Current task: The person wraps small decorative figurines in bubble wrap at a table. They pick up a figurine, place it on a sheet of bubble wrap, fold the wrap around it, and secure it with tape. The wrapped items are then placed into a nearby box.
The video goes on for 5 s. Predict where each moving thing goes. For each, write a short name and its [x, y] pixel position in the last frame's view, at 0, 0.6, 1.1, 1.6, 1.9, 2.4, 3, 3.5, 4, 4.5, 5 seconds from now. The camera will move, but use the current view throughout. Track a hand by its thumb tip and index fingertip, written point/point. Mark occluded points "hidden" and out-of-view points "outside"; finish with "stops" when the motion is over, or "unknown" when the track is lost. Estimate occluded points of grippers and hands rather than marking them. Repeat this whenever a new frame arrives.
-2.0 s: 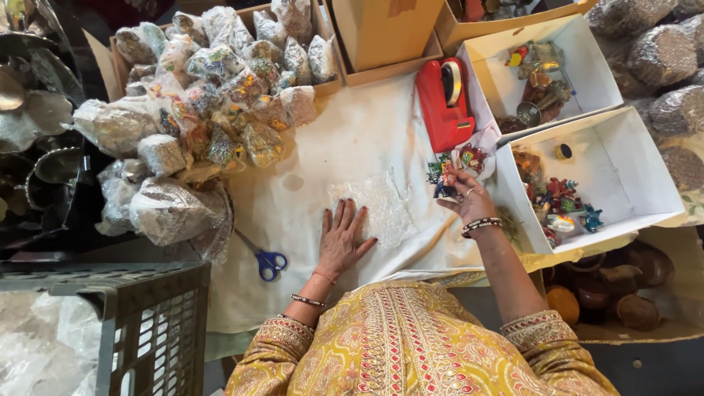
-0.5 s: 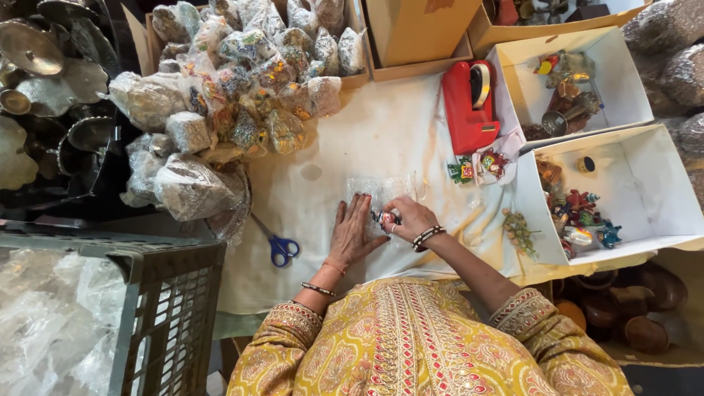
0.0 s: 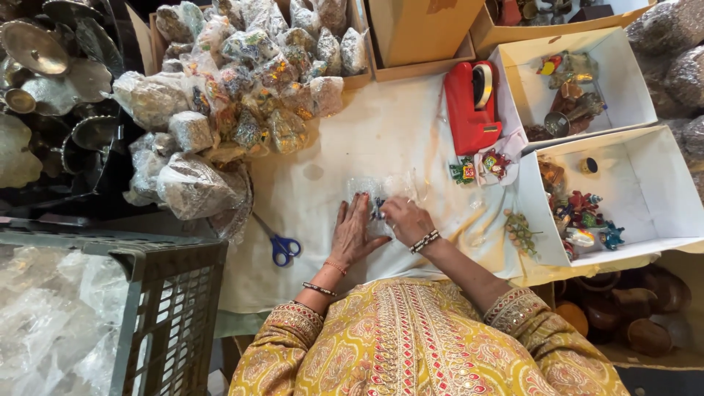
dark blue and orange figurine: [380, 207] [386, 208] [386, 208] [390, 207] [388, 206] [383, 208] [380, 208] [389, 207] stops
small bubble wrap sheet: [383, 204] [383, 204] [385, 205] [391, 204] [391, 199] [388, 197] [385, 199] [393, 201] [399, 204] [398, 206] [392, 205]
left hand: [389, 240]/[365, 194] [385, 251]/[379, 224] [377, 237]/[375, 228] [385, 226]/[391, 211] [385, 217]/[386, 210] [380, 209]/[380, 203] [371, 196]/[367, 191] [386, 220]/[388, 212] [391, 222]/[391, 218] [389, 221]/[392, 215] [384, 222]/[386, 215]
right hand: [390, 219]/[383, 205] [405, 224]/[404, 215] [411, 232]/[408, 228] [405, 237]/[405, 224] [406, 221]/[408, 216] [393, 218]/[392, 212] [392, 222]/[384, 213] [396, 221]/[393, 211] [415, 211]/[426, 205] [415, 204]/[424, 197] [396, 213]/[395, 201]

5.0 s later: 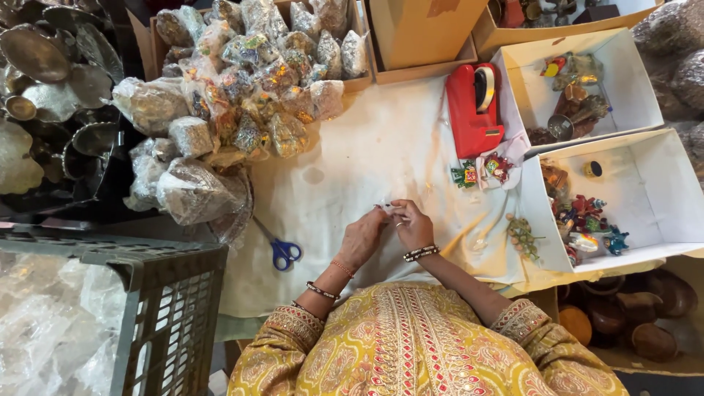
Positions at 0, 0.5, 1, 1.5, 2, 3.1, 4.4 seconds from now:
small bubble wrap sheet: [391, 208] [393, 209] [383, 210] [377, 215] [380, 214] [388, 214] [393, 215]
left hand: [383, 225]/[385, 217] [380, 224]/[385, 219] [382, 224]/[384, 221] [366, 238]/[365, 211] [378, 229]/[377, 225] [386, 232]/[388, 220] [383, 231]/[385, 225]
right hand: [395, 216]/[394, 204] [407, 205]/[410, 198] [392, 219]/[386, 212] [392, 224]/[383, 216] [393, 225]/[387, 215] [399, 226]/[392, 220] [387, 227]/[397, 202]

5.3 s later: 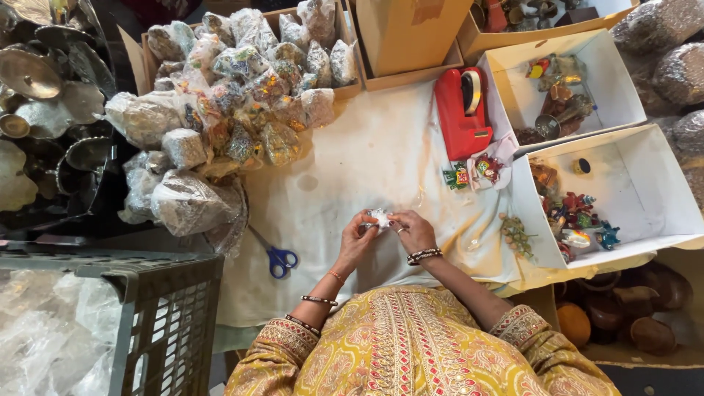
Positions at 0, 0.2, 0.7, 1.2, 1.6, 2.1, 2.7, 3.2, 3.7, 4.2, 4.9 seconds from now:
left hand: [375, 226]/[376, 223] [379, 230]/[379, 223] [380, 229]/[381, 211] [381, 230]/[383, 219] [379, 229]/[379, 222] [377, 227]/[376, 219] [375, 229]/[374, 220] [383, 240]/[382, 217] [382, 229]/[381, 219] [378, 229]/[378, 221] [373, 230]/[375, 221]
right hand: [391, 224]/[389, 214] [390, 224]/[392, 218] [391, 225]/[390, 221] [389, 226]/[390, 222] [386, 225]/[389, 222] [395, 226]/[393, 221] [383, 224]/[388, 220] [389, 223]/[392, 221] [388, 223]/[391, 220] [441, 177]/[440, 175] [476, 123]/[482, 125]

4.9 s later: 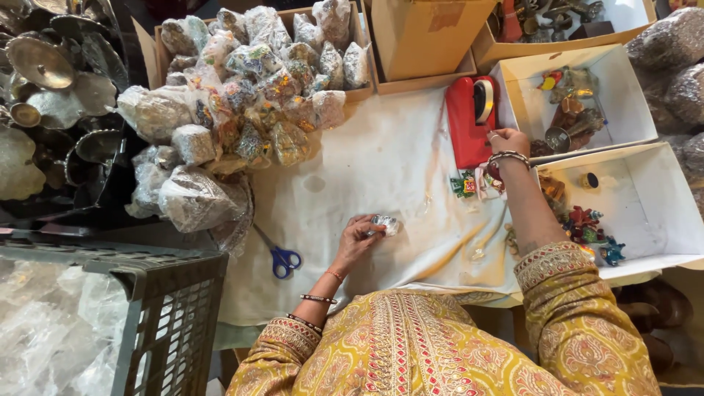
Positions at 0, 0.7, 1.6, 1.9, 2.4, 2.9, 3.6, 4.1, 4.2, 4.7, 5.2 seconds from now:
dark blue and orange figurine: [386, 224] [387, 225] [388, 225] [385, 226] [384, 225] [386, 227] [388, 224] [391, 235] [390, 229] [380, 227] [291, 158]
small bubble wrap sheet: [386, 224] [387, 225] [388, 225] [385, 226] [384, 225] [386, 227] [388, 224] [391, 235] [390, 229] [380, 227] [291, 158]
strip of clear tape: [489, 124] [492, 148] [424, 214] [388, 227] [387, 226] [391, 228] hidden hidden hidden hidden hidden
left hand: [381, 236]/[383, 227] [382, 237]/[384, 227] [382, 237]/[384, 227] [384, 235]/[379, 223] [382, 237]/[380, 222] [385, 240]/[382, 228] [383, 234]/[379, 223] [383, 229]/[385, 227] [378, 230]/[382, 228] [375, 235]/[378, 228] [290, 167]/[288, 163]
right hand: [489, 133]/[494, 135] [494, 151]/[493, 155] [433, 212]/[429, 205] [386, 228]/[390, 230] [385, 229]/[392, 229] [391, 234]/[399, 233] [400, 240]/[405, 227] [396, 245]/[395, 224] [395, 240]/[397, 221] [399, 234]/[395, 225] [402, 230]/[398, 234]

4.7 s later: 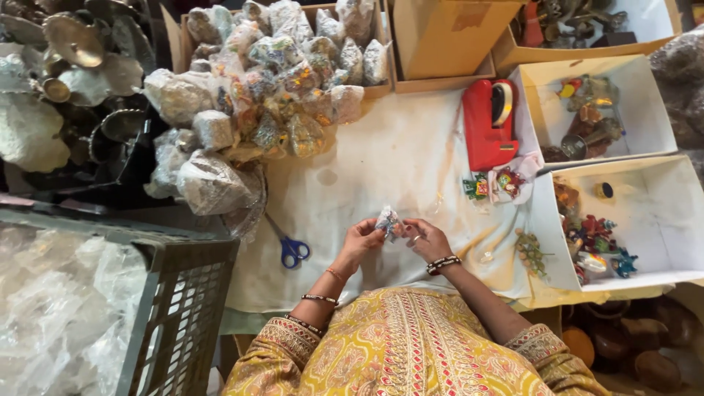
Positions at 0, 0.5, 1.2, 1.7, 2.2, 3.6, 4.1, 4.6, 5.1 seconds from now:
dark blue and orange figurine: [388, 222] [303, 149] [256, 123] stops
small bubble wrap sheet: [388, 222] [303, 149] [256, 123] stops
red and yellow figurine: hidden hidden hidden hidden hidden [597, 222] [609, 213] [590, 192] [590, 192]
white and yellow figurine: [593, 263] [593, 263] [593, 263] [593, 263] [593, 263] [593, 263] [589, 257] [586, 251] [579, 253]
left hand: [383, 230]/[386, 224] [302, 159]/[300, 155] [260, 132]/[252, 132] [274, 145]/[256, 143] [357, 215]/[348, 193] [354, 214]/[347, 198] [351, 218]/[343, 203] stops
right hand: [407, 230]/[403, 222] [410, 227]/[406, 231] [408, 226]/[404, 230] [407, 223]/[403, 227] [409, 222]/[404, 226] [536, 208]/[535, 201] [562, 236]/[559, 208] [577, 257]/[582, 235] [612, 225]/[604, 219]

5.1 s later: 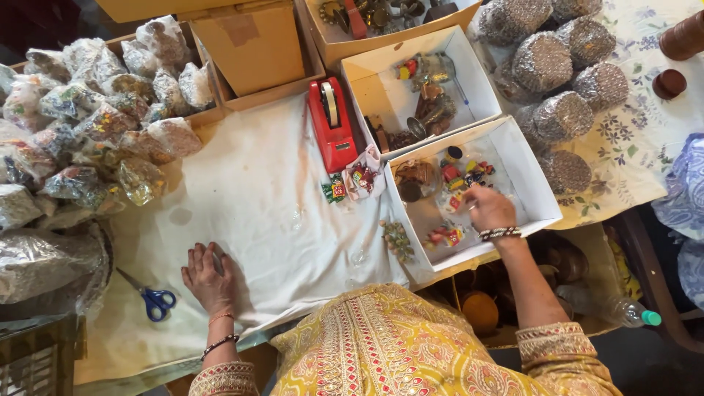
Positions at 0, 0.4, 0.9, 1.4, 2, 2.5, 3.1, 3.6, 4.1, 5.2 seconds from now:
teal figurine: [483, 231] [483, 231] [483, 231] [483, 231] [483, 231] [483, 231] [483, 231] [483, 231] hidden [387, 193]
dark blue and yellow figurine: [473, 179] [468, 183] [520, 178] hidden hidden hidden [476, 206] [422, 212] [376, 217] [376, 217]
green and maroon figurine: [492, 202] [492, 202] [492, 202] [484, 201] [487, 202] [486, 199] [458, 187] [361, 225] [354, 215] [354, 215]
right hand: [469, 205]/[463, 200] [468, 193]/[471, 176] [538, 160]/[523, 161] [488, 208]/[488, 185] [495, 174]/[519, 146] [477, 210]/[494, 192] [474, 175]/[454, 168] [360, 237]/[354, 220] [451, 198]/[458, 194] [393, 193]/[391, 184]

